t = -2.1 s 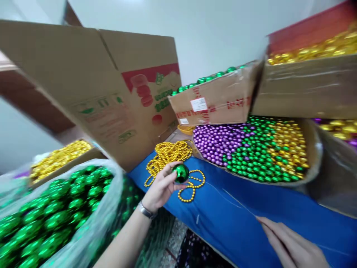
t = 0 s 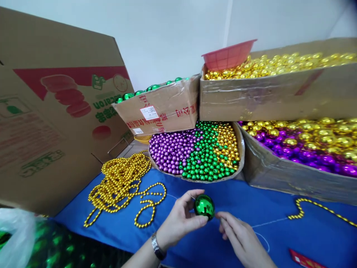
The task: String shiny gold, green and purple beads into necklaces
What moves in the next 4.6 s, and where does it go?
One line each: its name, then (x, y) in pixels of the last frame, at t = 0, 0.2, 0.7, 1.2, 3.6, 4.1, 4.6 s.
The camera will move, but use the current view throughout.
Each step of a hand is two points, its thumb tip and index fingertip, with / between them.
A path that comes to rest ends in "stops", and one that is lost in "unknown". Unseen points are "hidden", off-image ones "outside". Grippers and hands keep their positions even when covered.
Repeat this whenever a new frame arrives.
large shiny green bead: (204, 207) (221, 202) (268, 180) (257, 182) (259, 213) stops
long threaded beading needle: (215, 214) (210, 190) (230, 178) (249, 167) (258, 170) (251, 176) (243, 184)
left hand: (208, 222)/(204, 193) (211, 200)/(213, 179) (226, 154)/(228, 153) (235, 146)/(237, 144) (304, 146)/(299, 143) unknown
right hand: (224, 224)/(215, 219) (238, 216)/(231, 216) (280, 199)/(273, 198) (270, 201)/(263, 198) (265, 190)/(252, 186) unknown

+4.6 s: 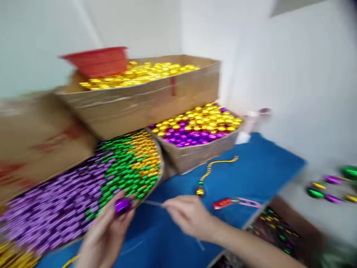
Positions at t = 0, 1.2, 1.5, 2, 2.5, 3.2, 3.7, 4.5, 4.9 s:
medium shiny purple bead: (123, 205) (108, 233) (108, 234) (122, 233) (123, 233) (160, 219) (164, 205) (164, 205) (171, 200)
long threaded beading needle: (152, 203) (146, 222) (149, 220) (155, 224) (157, 225) (148, 215) (153, 198) (153, 199) (160, 193)
left hand: (117, 207)/(122, 193) (116, 237)/(115, 215) (116, 240)/(114, 216) (131, 242)/(126, 220) (131, 243)/(126, 221) (125, 225)/(127, 205) (128, 187)/(133, 182) (129, 195)/(131, 188) (141, 185)/(142, 180)
right hand: (168, 214)/(159, 212) (174, 228)/(164, 224) (176, 224)/(166, 219) (172, 229)/(164, 227) (173, 231)/(165, 227) (172, 228)/(166, 223) (175, 216)/(170, 212) (176, 212)/(170, 212) (183, 209)/(176, 206)

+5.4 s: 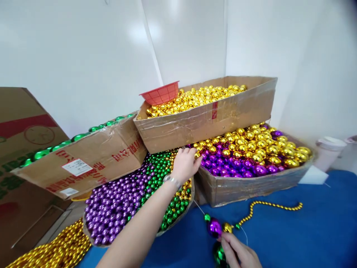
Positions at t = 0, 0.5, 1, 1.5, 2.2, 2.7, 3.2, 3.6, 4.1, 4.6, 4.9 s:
medium shiny purple bead: (210, 232) (214, 227) (203, 235) (199, 246) (195, 250) (196, 255) (195, 257) (196, 262) (200, 256) (202, 257) (200, 254)
medium shiny gold bead: hidden (185, 174) (168, 206) (161, 224) (166, 235) (165, 243) (163, 247) (166, 251) (183, 232) stops
small green bead: (194, 212) (207, 215) (195, 224) (189, 236) (185, 241) (187, 245) (185, 248) (187, 253) (193, 245) stops
long threaded beading needle: (197, 213) (200, 204) (189, 215) (181, 229) (181, 237) (184, 242) (182, 245) hidden hidden hidden hidden
left hand: (202, 161)/(198, 155) (181, 169)/(188, 170) (164, 204)/(168, 197) (163, 230)/(162, 213) (167, 243)/(169, 221) (169, 254)/(165, 226) (166, 258)/(161, 229) (171, 264)/(167, 233) (132, 235)/(135, 228) (140, 217)/(144, 211) (152, 194)/(153, 197)

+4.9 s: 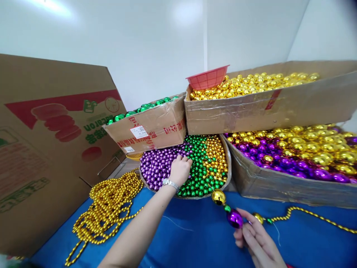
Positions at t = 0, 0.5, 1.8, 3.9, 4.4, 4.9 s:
medium shiny purple bead: (235, 219) (230, 218) hidden hidden hidden (207, 203)
medium shiny gold bead: (219, 197) (212, 197) (209, 227) hidden hidden (203, 263)
small purple bead: hidden (197, 182) hidden hidden hidden outside
left hand: (192, 163)/(193, 166) (196, 181)/(199, 178) (201, 207)/(202, 204) outside outside outside/(116, 243)
right hand: (247, 226)/(239, 211) (242, 224)/(234, 210) (211, 226)/(203, 224) unknown

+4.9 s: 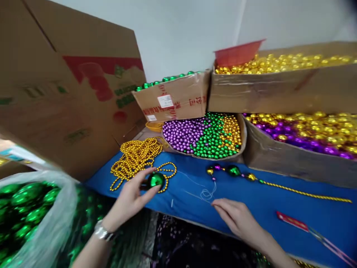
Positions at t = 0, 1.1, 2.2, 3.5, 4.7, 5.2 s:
large shiny green bead: (156, 181) (195, 168) (183, 174) (197, 184) (198, 184) (189, 186)
long threaded beading needle: (201, 198) hidden (205, 188) (211, 193) stops
left hand: (158, 188)/(156, 170) (202, 174)/(198, 164) (177, 171)/(182, 171) (202, 192)/(200, 172) (203, 191)/(199, 172) (195, 202)/(194, 179)

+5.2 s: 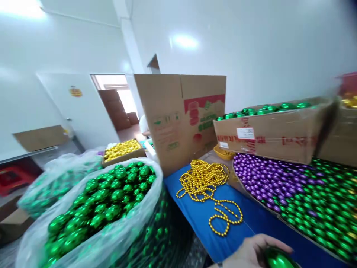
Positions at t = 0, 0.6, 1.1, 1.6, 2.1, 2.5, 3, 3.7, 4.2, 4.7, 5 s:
large shiny green bead: (279, 260) (294, 265) outside hidden hidden hidden hidden outside outside outside outside
left hand: outside/(288, 254) outside/(297, 246) outside/(318, 252) outside outside outside outside (311, 203)/(311, 204) (327, 206)/(322, 207) outside outside

